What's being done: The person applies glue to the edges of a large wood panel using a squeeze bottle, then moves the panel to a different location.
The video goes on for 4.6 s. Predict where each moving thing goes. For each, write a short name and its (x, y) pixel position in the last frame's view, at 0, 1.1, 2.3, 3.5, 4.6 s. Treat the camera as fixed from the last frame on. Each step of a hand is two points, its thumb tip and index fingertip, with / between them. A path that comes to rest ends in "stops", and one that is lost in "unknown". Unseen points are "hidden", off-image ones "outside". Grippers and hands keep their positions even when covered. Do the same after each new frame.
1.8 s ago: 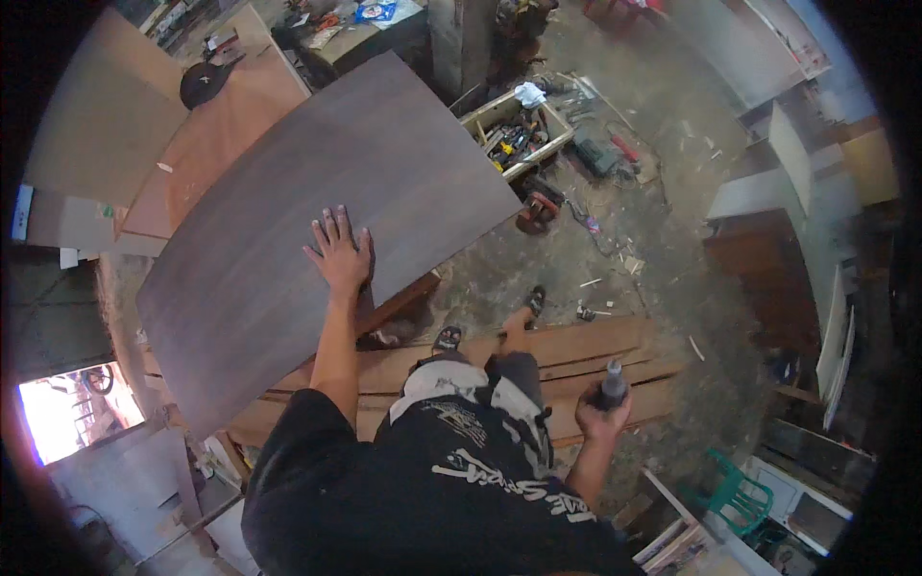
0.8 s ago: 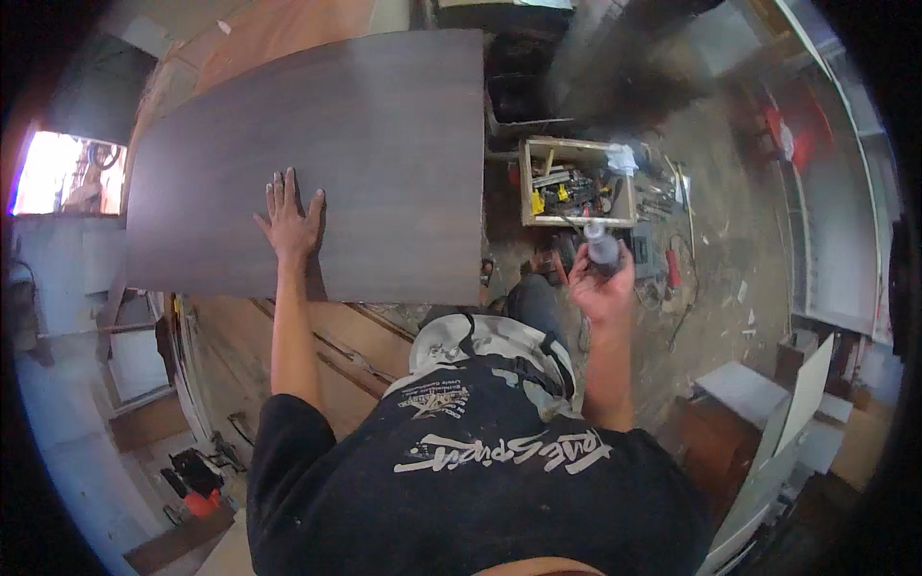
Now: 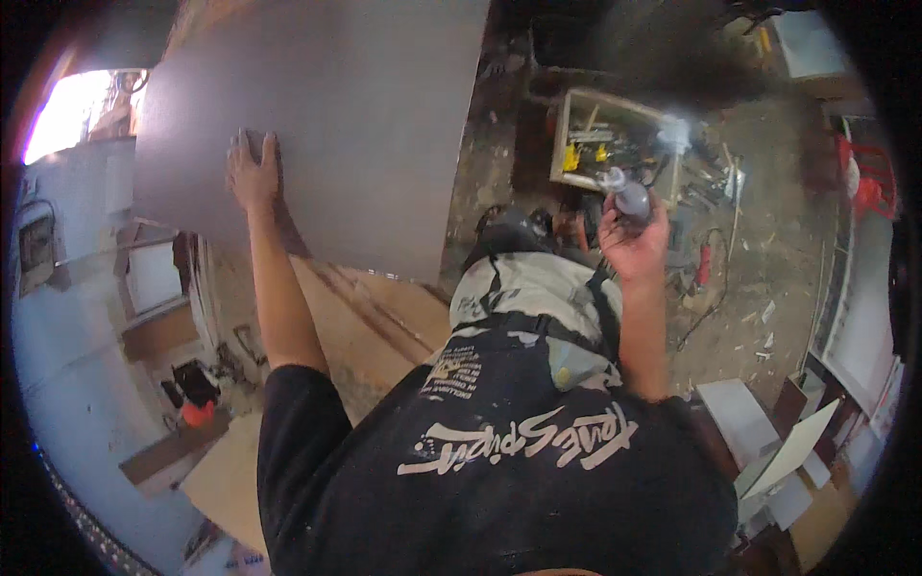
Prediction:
plastic glue squeeze bottle: (630, 199) (564, 203) hidden (224, 247) (165, 202)
left hand: (271, 137)/(240, 129) (277, 131)/(248, 128) (303, 355)/(309, 345) (106, 423)/(101, 424) (50, 312)/(44, 310)
right hand: (651, 190)/(634, 185) (582, 182)/(554, 192) (544, 243)/(527, 246) (216, 237)/(219, 244) (163, 191)/(164, 202)

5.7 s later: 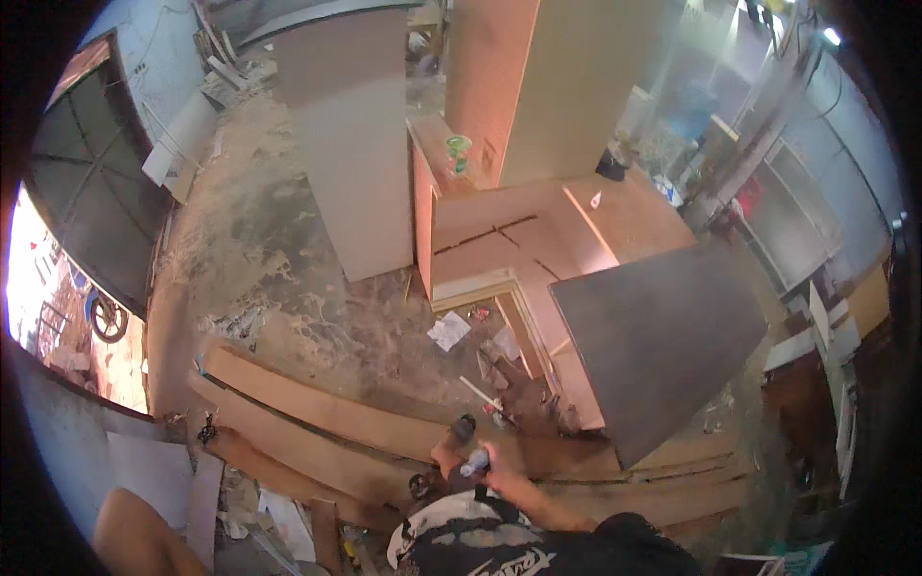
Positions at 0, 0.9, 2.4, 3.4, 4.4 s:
plastic glue squeeze bottle: (477, 464) (511, 409) (506, 516) (514, 502) (489, 488)
left hand: (189, 542)/(109, 469) (396, 211)/(395, 93) (526, 281)/(535, 290) (437, 320)/(434, 315) (406, 443)/(410, 423)
right hand: (479, 444)/(477, 447) (530, 394)/(511, 397) (505, 505)/(495, 511) (517, 500)/(511, 499) (501, 496)/(497, 485)

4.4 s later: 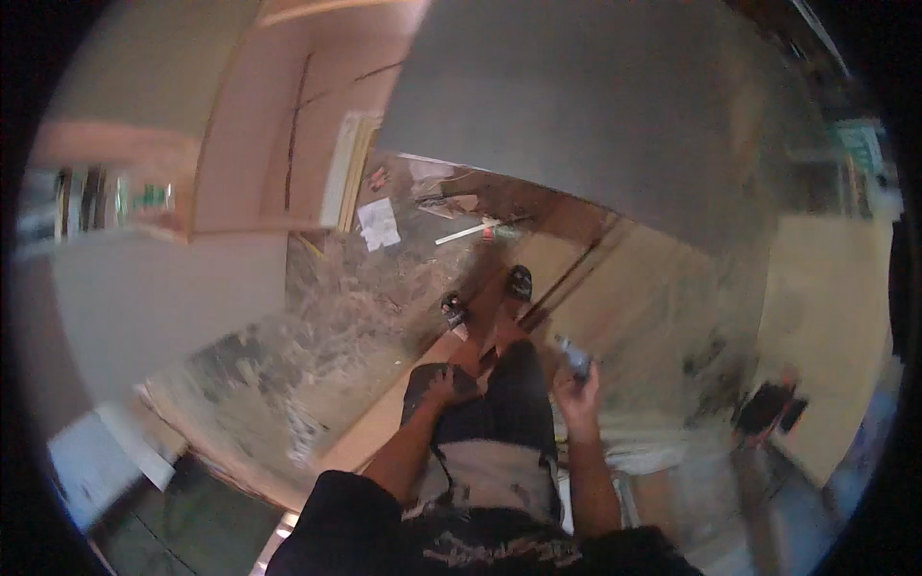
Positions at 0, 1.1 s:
plastic glue squeeze bottle: (576, 361) (498, 353)
left hand: (474, 389)/(455, 365) (501, 395)/(482, 399)
right hand: (594, 357)/(580, 351) (512, 335)/(500, 342)

